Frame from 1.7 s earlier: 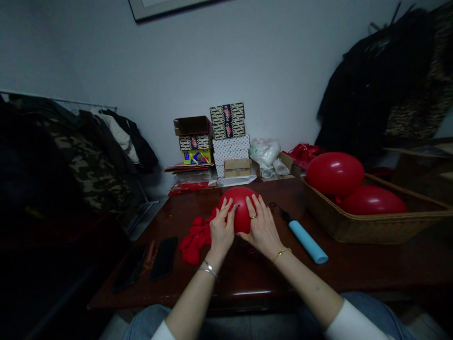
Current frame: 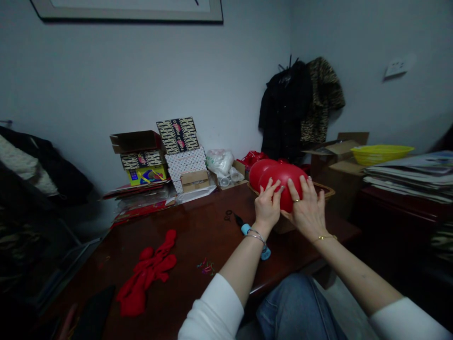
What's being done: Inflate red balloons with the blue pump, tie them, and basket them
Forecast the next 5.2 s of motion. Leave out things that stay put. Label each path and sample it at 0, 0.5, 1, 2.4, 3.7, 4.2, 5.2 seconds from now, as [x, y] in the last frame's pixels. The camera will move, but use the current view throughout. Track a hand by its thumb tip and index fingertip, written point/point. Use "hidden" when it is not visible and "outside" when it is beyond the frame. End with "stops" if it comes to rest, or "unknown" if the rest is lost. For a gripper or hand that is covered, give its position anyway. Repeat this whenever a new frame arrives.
left hand: [280, 191]/[284, 183] [282, 190]/[285, 181] [271, 189]/[275, 186] [269, 203]/[269, 202] [276, 203]/[273, 197] [269, 197]/[261, 188] [198, 233]/[188, 223]
right hand: [283, 207]/[291, 182] [285, 205]/[290, 181] [290, 195]/[318, 175] [278, 198]/[279, 177] [282, 196]/[281, 178] [282, 195]/[282, 175] [247, 204]/[250, 185]

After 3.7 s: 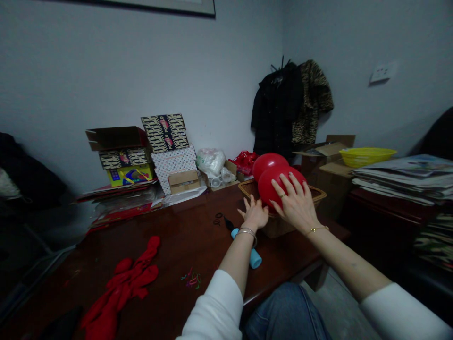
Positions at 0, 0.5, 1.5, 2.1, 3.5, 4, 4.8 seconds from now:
large red balloon: [281, 188] [282, 189] [209, 221] stops
blue hand pump: [244, 245] [244, 245] [244, 245] [244, 245] [241, 247] [213, 248] [173, 274]
left hand: [268, 208]/[265, 201] [260, 201]/[252, 191] [182, 243]/[171, 231] [120, 291]/[105, 283] [103, 289]/[106, 285] [98, 285]/[101, 281] [111, 285]/[122, 275]
right hand: [274, 200]/[273, 182] [274, 199]/[274, 178] [236, 211]/[240, 189] [165, 279]/[164, 257] [230, 245]/[236, 233] [204, 249]/[206, 235] [167, 280]/[158, 263]

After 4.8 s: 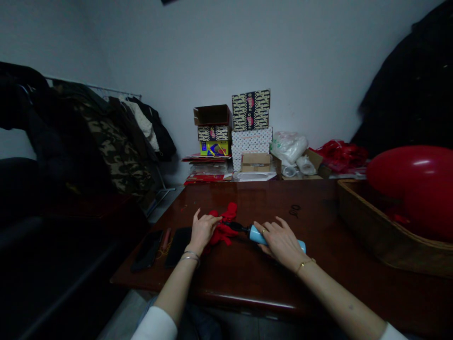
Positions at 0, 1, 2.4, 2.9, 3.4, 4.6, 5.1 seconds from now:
small red balloon: [215, 221] [217, 222] [213, 219] [205, 214] [209, 205] [206, 203] [213, 207]
blue hand pump: [269, 239] [265, 246] [251, 246] [258, 250] [264, 254] [270, 253] [258, 241]
left hand: [218, 223]/[223, 219] [226, 229]/[231, 220] [219, 212]/[225, 216] [214, 208]/[217, 212] [219, 204]/[224, 210] [217, 204]/[222, 204] [225, 208]/[229, 213]
right hand: [263, 242]/[255, 224] [257, 248]/[253, 228] [254, 256]/[254, 236] [265, 261]/[262, 240] [269, 265]/[269, 243] [274, 264]/[274, 240] [258, 250]/[260, 229]

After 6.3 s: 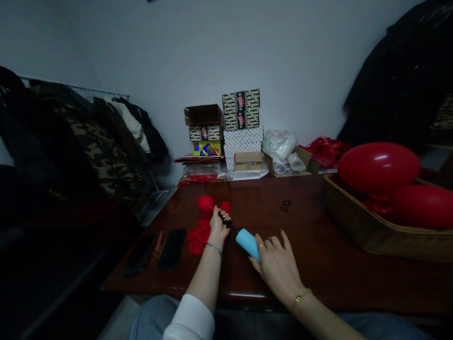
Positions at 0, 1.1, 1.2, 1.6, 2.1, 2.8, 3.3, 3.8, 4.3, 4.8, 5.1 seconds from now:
small red balloon: [206, 204] [208, 200] [208, 201] [217, 202] [206, 204] [214, 205] [204, 204] [210, 202] [214, 203] [209, 203] [215, 204]
blue hand pump: [251, 246] [262, 255] [260, 253] [252, 241] [260, 253] [252, 243] [254, 250] [256, 249] [250, 243] [261, 256] [255, 247]
left hand: [217, 205]/[219, 212] [215, 202]/[219, 209] [218, 203]/[221, 210] [229, 205]/[232, 213] [216, 206]/[219, 211] [225, 208]/[228, 214] [214, 207]/[217, 212] [221, 205]/[223, 212] [223, 209]/[226, 213] [215, 206]/[219, 213] [223, 208]/[227, 215]
right hand: [253, 254]/[257, 235] [264, 265]/[268, 246] [262, 262]/[266, 245] [253, 248]/[258, 235] [265, 262]/[267, 243] [253, 251]/[258, 235] [257, 260]/[260, 242] [258, 258]/[262, 245] [250, 251]/[255, 239] [263, 265]/[267, 248] [257, 255]/[261, 242]

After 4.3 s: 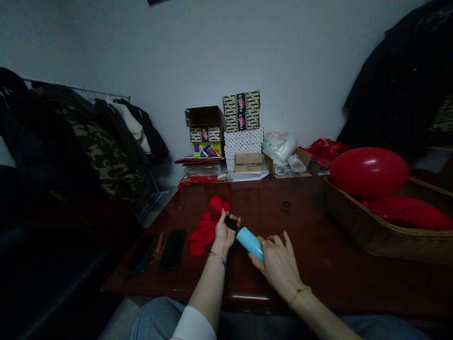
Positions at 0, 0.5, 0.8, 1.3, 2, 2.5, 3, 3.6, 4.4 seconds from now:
small red balloon: [216, 204] [211, 204] [216, 205] [212, 209] [206, 210] [209, 213] [201, 208] [209, 210] [204, 208]
blue hand pump: [252, 245] [263, 258] [257, 249] [248, 245] [260, 260] [247, 248] [263, 266] [247, 249] [260, 268]
left hand: [225, 210]/[227, 214] [216, 208]/[220, 214] [225, 210]/[228, 216] [221, 212]/[224, 217] [213, 211]/[217, 217] [219, 213]/[222, 220] [210, 209]/[213, 214] [218, 211]/[222, 217] [214, 209]/[216, 215]
right hand: [252, 252]/[257, 240] [266, 267]/[269, 250] [259, 257]/[263, 243] [250, 254]/[254, 240] [264, 269]/[266, 253] [247, 256]/[253, 243] [266, 277]/[266, 256] [248, 258]/[254, 245] [264, 279]/[266, 261]

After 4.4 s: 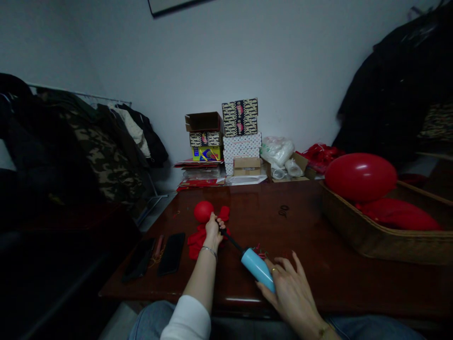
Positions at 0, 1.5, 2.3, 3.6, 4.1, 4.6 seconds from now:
blue hand pump: [259, 269] [259, 269] [244, 252] [245, 253] [259, 269] [250, 256]
right hand: [262, 280]/[264, 263] [262, 279]/[263, 263] [244, 260]/[250, 247] [246, 262]/[250, 249] [263, 281]/[263, 261] [251, 264]/[254, 251]

